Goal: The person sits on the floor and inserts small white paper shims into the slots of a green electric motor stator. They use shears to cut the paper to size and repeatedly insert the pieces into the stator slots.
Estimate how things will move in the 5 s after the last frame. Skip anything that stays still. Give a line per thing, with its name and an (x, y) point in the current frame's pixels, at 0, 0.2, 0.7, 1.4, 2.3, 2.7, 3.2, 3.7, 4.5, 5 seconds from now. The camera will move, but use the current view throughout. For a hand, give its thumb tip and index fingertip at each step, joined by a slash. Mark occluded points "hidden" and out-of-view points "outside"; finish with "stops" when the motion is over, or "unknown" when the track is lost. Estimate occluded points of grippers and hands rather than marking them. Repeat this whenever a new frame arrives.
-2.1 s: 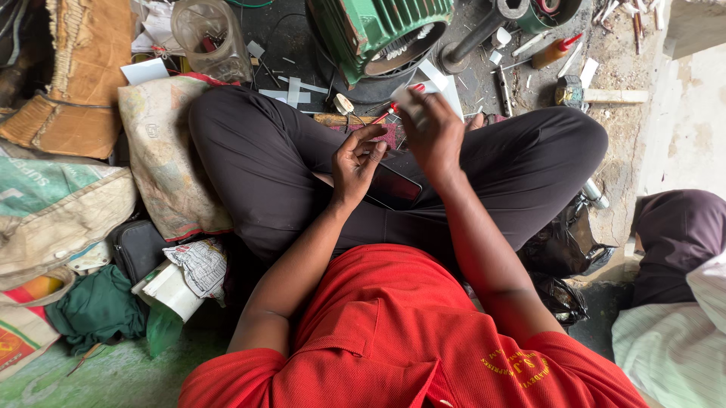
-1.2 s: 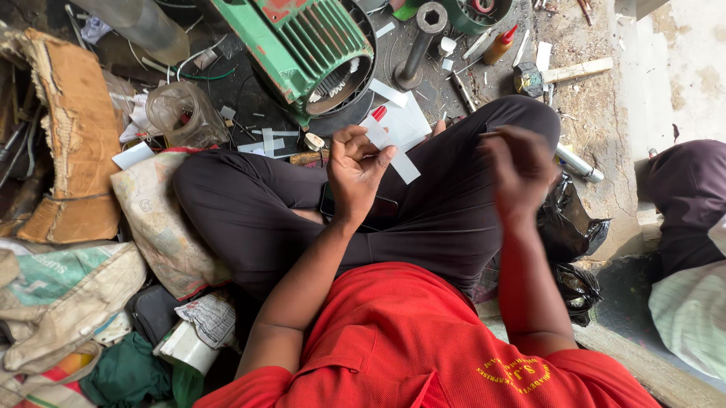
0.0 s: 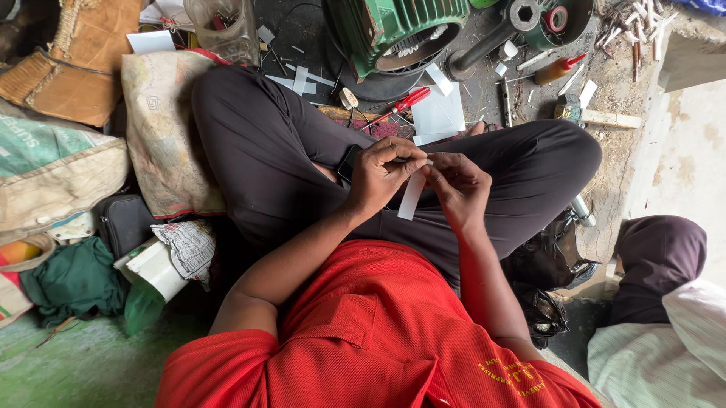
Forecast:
white paper strip: (413, 192) (416, 192) (422, 190) (427, 191) (436, 183) (454, 170) (495, 115) (465, 113) (451, 156) (443, 173)
left hand: (422, 161)/(422, 155) (419, 161)/(421, 152) (422, 162)/(422, 148) (422, 160)/(421, 154) (429, 154)/(429, 149) (444, 133)/(444, 122) (452, 152)/(457, 122) (439, 119)/(426, 106) (423, 106)/(426, 85) (446, 143)/(449, 131)
right hand: (426, 167)/(429, 158) (429, 164)/(428, 159) (432, 160)/(432, 153) (431, 160)/(430, 155) (442, 158)/(445, 152) (454, 132)/(462, 128) (541, 96)/(542, 93) (500, 138)/(499, 138) (446, 153)/(452, 148) (452, 152)/(457, 137)

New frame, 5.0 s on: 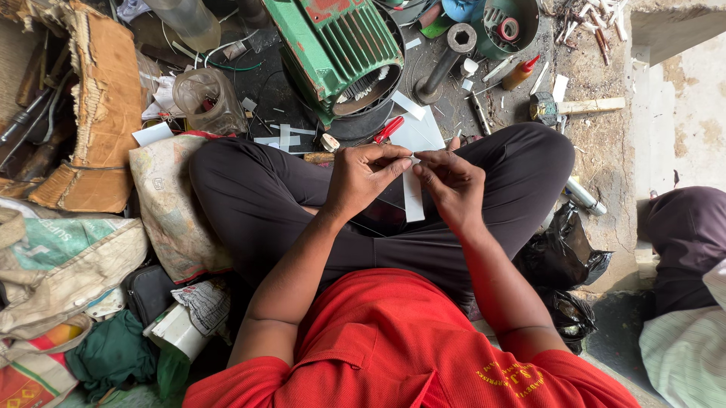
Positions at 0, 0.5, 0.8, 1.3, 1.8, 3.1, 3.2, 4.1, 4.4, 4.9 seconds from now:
white paper strip: (413, 190) (414, 192) (414, 191) (416, 189) (416, 190) (409, 192) (406, 188) (416, 190) (415, 190) (427, 175)
left hand: (407, 163)/(408, 152) (408, 165)/(409, 153) (409, 166)/(408, 156) (410, 168)/(409, 158) (410, 166)/(412, 160) (402, 166)/(401, 162) (401, 165)/(400, 161) (396, 163)/(394, 150) (403, 160)/(397, 152) (377, 150)/(374, 145)
right hand: (418, 169)/(420, 155) (422, 165)/(422, 162) (418, 165)/(419, 157) (420, 163)/(423, 157) (419, 165)/(424, 163) (406, 164)/(414, 159) (408, 163)/(417, 158) (407, 157)/(412, 154) (407, 157)/(413, 153) (434, 145)/(437, 142)

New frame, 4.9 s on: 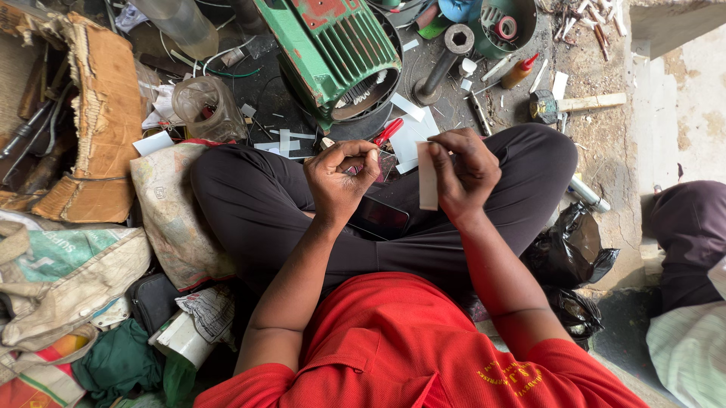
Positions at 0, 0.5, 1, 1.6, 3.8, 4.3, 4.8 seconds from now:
white paper strip: (428, 176) (395, 161) (390, 161) (385, 161) (366, 109) (369, 111) (375, 115)
left hand: (377, 151)/(375, 146) (389, 157)/(386, 151) (378, 162)/(377, 161) (377, 159)/(374, 158) unknown
right hand: (434, 145)/(437, 143) (391, 165)/(398, 146) (395, 171)/(393, 145) (388, 172)/(389, 151) (362, 107)/(362, 102) (363, 114)/(370, 109) (372, 120)/(379, 117)

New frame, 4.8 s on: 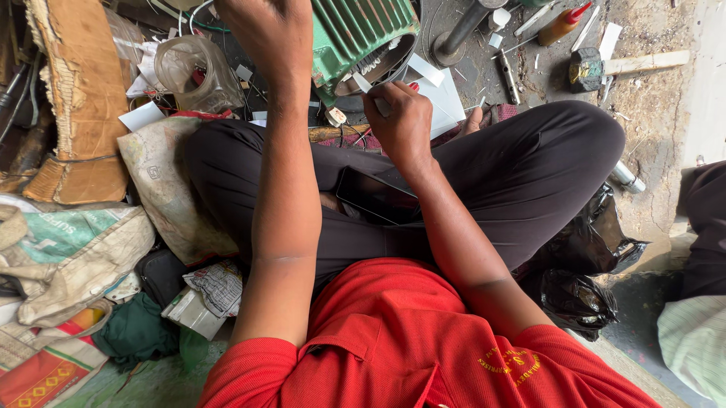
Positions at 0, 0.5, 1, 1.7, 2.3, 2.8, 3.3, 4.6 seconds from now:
white paper strip: (370, 91) (390, 62) hidden hidden hidden (381, 55) (385, 66) (392, 69)
green electric motor stator: hidden (338, 24) (345, 18) (386, 41) (460, 20) (529, 30) (538, 37) (548, 33)
right hand: (366, 97)/(374, 94) (396, 64)/(399, 54) (404, 64)/(401, 53) (427, 81)/(425, 44) (472, 40)/(486, 14) (496, 47)/(517, 23) (493, 55)/(513, 32) (488, 55)/(498, 35)

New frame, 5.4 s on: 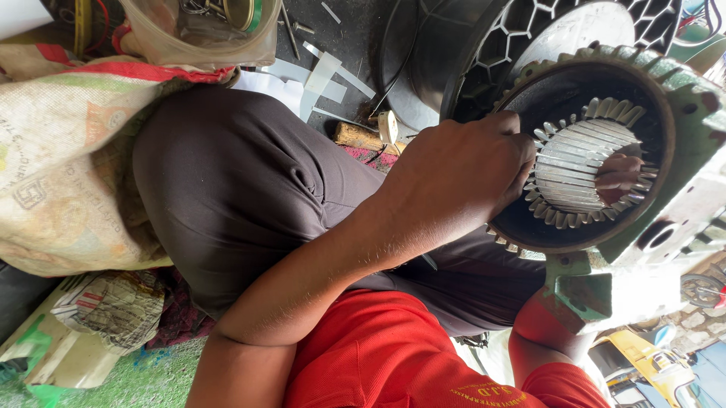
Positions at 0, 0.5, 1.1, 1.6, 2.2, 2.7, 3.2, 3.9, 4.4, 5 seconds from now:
green electric motor stator: (622, 172) (616, 166) (623, 178) (594, 184) (539, 96) (445, 44) (575, 55) (561, 31) (518, 46) (538, 115)
left hand: (529, 167)/(509, 164) (537, 163)/(518, 118) (546, 166)/(533, 125) (541, 177)/(549, 141) (547, 223)/(549, 135) (399, 122)/outside (567, 119)/(626, 120) (581, 111)/(644, 36) (421, 117)/(385, 90) (500, 211)/(520, 182)
right hand: (582, 156)/(591, 137) (574, 157)/(582, 139) (576, 154)/(581, 137) (565, 150)/(571, 133) (525, 138)/(521, 120) (565, 144)/(573, 135) (562, 140)/(576, 129) (567, 135)/(578, 124) (550, 137)/(556, 125) (563, 146)/(557, 136)

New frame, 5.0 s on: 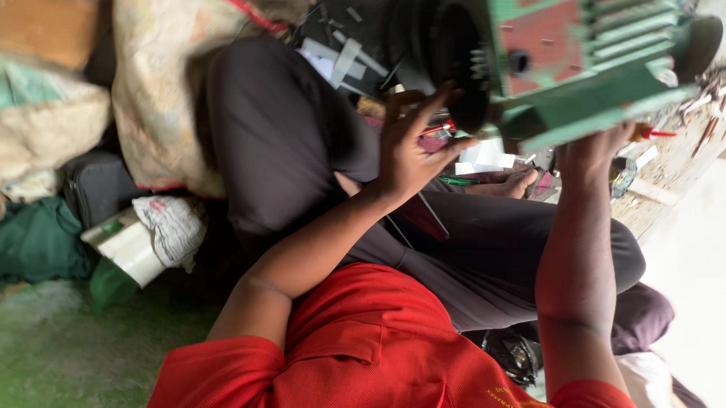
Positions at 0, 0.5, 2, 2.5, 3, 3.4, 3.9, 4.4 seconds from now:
green electric motor stator: (561, 62) (630, 7) (603, 16) outside outside outside outside outside
left hand: (474, 142)/(450, 83) (492, 133)/(481, 80) (456, 82)/(447, 62) (424, 64)/(415, 39) (408, 27)/(404, 12) (403, 14)/(406, 8) (385, 22)/(395, 33) (381, 19)/(395, 32)
right hand: (607, 91)/(600, 84) (612, 34)/(624, 18) (659, 91)/(658, 78) (587, 118)/(624, 89) (629, 133)/(666, 94) (598, 140)/(624, 110) (543, 88)/(549, 69) (534, 62)/(551, 42)

